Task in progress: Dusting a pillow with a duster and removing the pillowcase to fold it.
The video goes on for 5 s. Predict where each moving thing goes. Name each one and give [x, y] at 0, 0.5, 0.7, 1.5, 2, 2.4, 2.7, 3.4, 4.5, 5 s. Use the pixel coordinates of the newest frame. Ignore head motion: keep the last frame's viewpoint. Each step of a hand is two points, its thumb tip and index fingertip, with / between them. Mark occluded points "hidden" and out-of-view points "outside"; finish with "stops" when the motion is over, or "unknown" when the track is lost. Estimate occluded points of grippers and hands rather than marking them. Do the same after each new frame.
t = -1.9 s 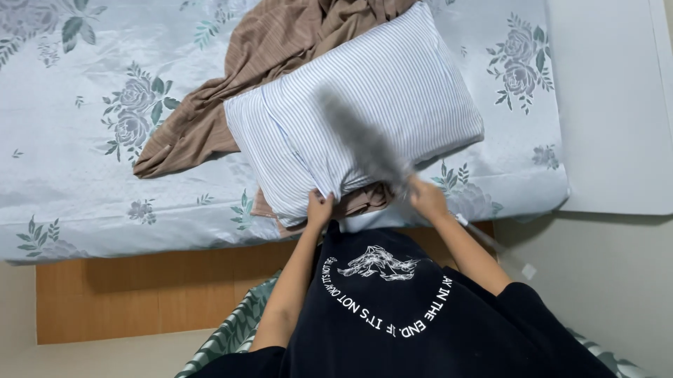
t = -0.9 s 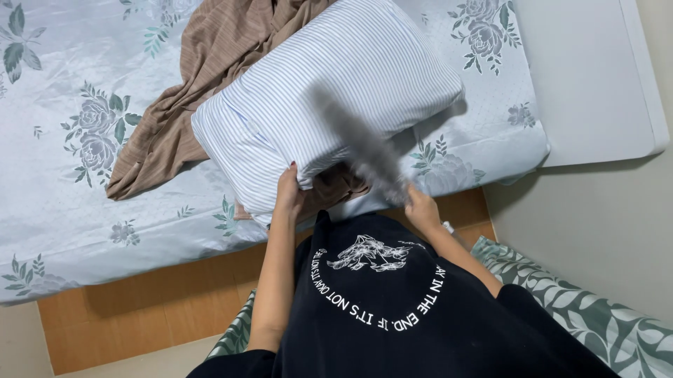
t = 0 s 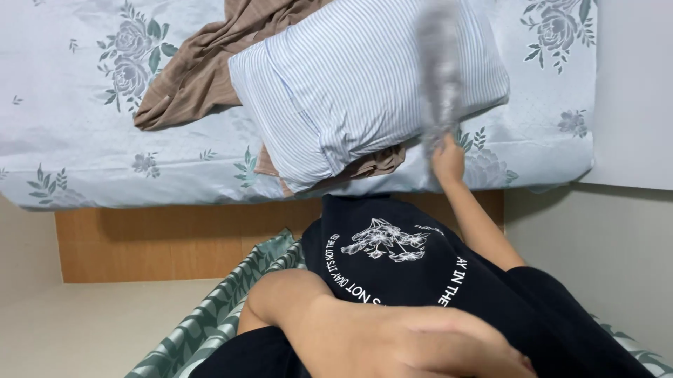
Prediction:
grey fluffy duster: [441, 79] [371, 106] [352, 109] [297, 127] [273, 121] [290, 59] [318, 195] [334, 129] [313, 127] [480, 49]
left hand: outside/[496, 373] outside/[481, 362] outside/[473, 369] [327, 206]/[321, 206] [313, 210]/[312, 211] [327, 199]/[327, 197] [343, 213]/[338, 212] [329, 142]/[340, 143] [315, 160]/[326, 163] [313, 161]/[324, 171]
right hand: [440, 144]/[442, 134] [416, 167]/[408, 149] [413, 158]/[400, 131] [353, 157]/[341, 145] [321, 141]/[319, 133] [323, 99]/[317, 80] [364, 191]/[356, 186] [379, 163]/[392, 176] [365, 149]/[375, 153] [468, 104]/[464, 114]

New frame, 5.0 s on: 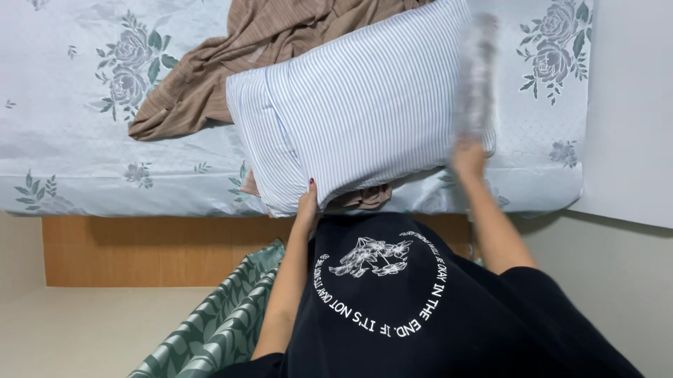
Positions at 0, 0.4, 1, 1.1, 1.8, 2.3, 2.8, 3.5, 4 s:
grey fluffy duster: [476, 84] [442, 112] [545, 120] [543, 116] [521, 120] stops
blue striped pillowcase: [360, 110] [367, 108] [381, 111] [387, 108] [389, 105] [357, 108] [339, 115] [329, 110] [331, 116]
white quilted pillow: hidden hidden hidden hidden hidden [311, 158] [306, 164] [291, 153] [297, 152]
left hand: [310, 181]/[320, 190] [312, 179]/[318, 195] [348, 195]/[326, 189] [348, 192]/[326, 188] [352, 186]/[335, 175] [313, 169]/[302, 156] [298, 175]/[257, 181] [286, 189]/[257, 188] [294, 192]/[268, 189]
right hand: [462, 136]/[459, 144] [455, 165]/[457, 167] [517, 159]/[536, 160] [512, 156]/[521, 154] [406, 180]/[411, 167] [328, 168]/[337, 163] [328, 173]/[326, 164] [298, 192]/[292, 187] [282, 190]/[271, 183]

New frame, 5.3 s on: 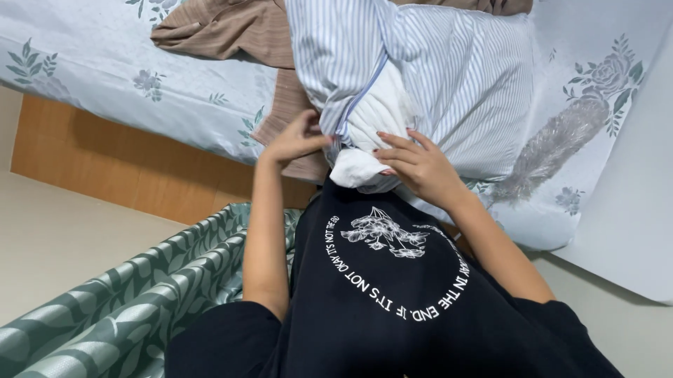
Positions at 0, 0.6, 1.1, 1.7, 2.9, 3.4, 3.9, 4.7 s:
blue striped pillowcase: [436, 89] [418, 106] [414, 111] [419, 111] [436, 109] [482, 99] [453, 96] [509, 89]
white quilted pillow: [373, 131] [346, 154] [335, 184] [334, 165] [365, 174] [390, 161] [357, 150] [392, 147]
left hand: [333, 149]/[322, 110] [294, 87]/[281, 69] [318, 140]/[290, 119] [299, 112]/[286, 87] [324, 105]/[325, 87] [371, 67]/[373, 58] [341, 93]/[328, 77] [375, 149]/[373, 132]
right hand: [387, 173]/[378, 159] [350, 190]/[346, 182] [325, 157]/[335, 158] [335, 161]/[347, 164] [347, 139]/[362, 147] [410, 178]/[412, 181] [356, 123]/[372, 136] [432, 35]/[450, 53]

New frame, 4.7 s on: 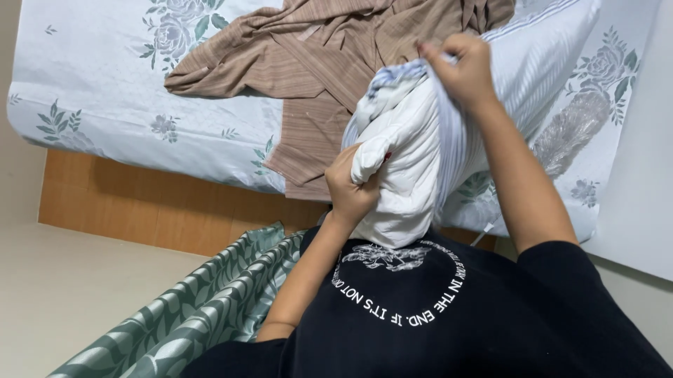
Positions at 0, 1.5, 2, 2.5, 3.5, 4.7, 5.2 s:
blue striped pillowcase: [505, 89] [432, 87] [442, 72] [429, 99] [423, 97] [471, 102] [405, 90]
white quilted pillow: [400, 158] [329, 113] [347, 114] [333, 167] [338, 173] [355, 178] [310, 137]
left hand: [383, 160]/[380, 145] [337, 155]/[340, 164] [353, 161]/[361, 165] [306, 214]/[297, 225] [321, 110]/[308, 120] [340, 176]/[336, 170] [307, 191]/[281, 181]
right hand: [424, 49]/[443, 63] [408, 141]/[398, 153] [490, 127]/[474, 120] [455, 156]/[451, 158] [453, 144]/[451, 150] [520, 42]/[513, 48] [412, 150]/[422, 126]

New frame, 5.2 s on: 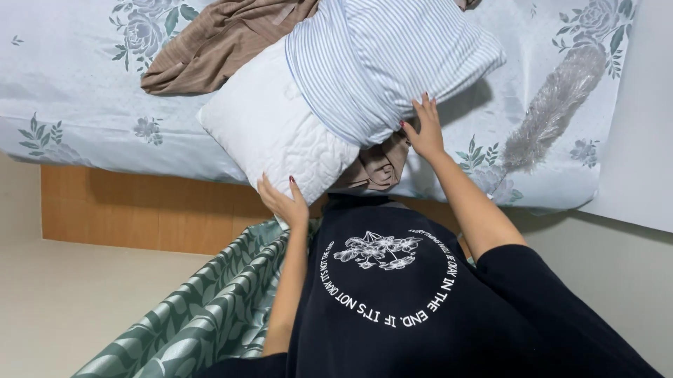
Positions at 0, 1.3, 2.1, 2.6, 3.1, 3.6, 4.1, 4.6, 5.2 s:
blue striped pillowcase: [389, 61] [401, 42] [403, 102] [402, 93] [417, 114] [433, 107] [368, 83] [375, 105] [390, 84]
white quilted pillow: [294, 121] [299, 139] [314, 176] [315, 174] [309, 199] [269, 199] [269, 129] [276, 136] [270, 140]
left hand: [298, 177]/[270, 169] [320, 168]/[330, 197] [268, 112]/[268, 112] [290, 115]/[285, 123] [350, 171]/[335, 181] [281, 172]/[263, 186] [319, 163]/[301, 144] [313, 177]/[335, 182] [300, 166]/[312, 194]
right hand: [402, 125]/[411, 98] [474, 13]/[469, 33] [442, 156]/[442, 162] [443, 114]/[451, 126] [469, 24]/[468, 24] outside [439, 120]/[457, 105] [423, 136]/[413, 147] [542, 58]/[521, 66]

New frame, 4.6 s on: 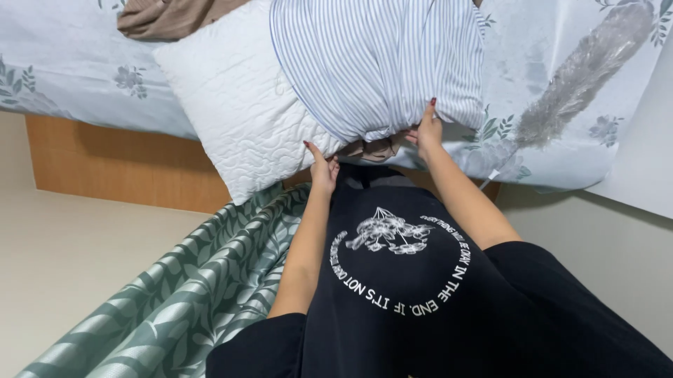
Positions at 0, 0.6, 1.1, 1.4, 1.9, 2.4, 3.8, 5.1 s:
blue striped pillowcase: [381, 63] [400, 38] [422, 68] [428, 60] [440, 47] [483, 41] [443, 32] [513, 62]
white quilted pillow: [268, 94] [257, 102] [298, 142] [305, 148] [324, 139] [309, 144] [294, 62] [353, 153]
left hand: [308, 142]/[332, 149] [291, 134]/[304, 165] [332, 179]/[339, 198] [280, 83]/[285, 82] [292, 70]/[288, 83] [379, 96]/[353, 106] [311, 124]/[332, 132] [269, 168]/[264, 201]
right hand: [431, 103]/[419, 114] [582, 16]/[556, 24] [568, 19]/[575, 30] [390, 46]/[413, 15] [452, 21]/[449, 17] [421, 24]/[420, 21] [431, 101]/[429, 118] [593, 51]/[591, 56]

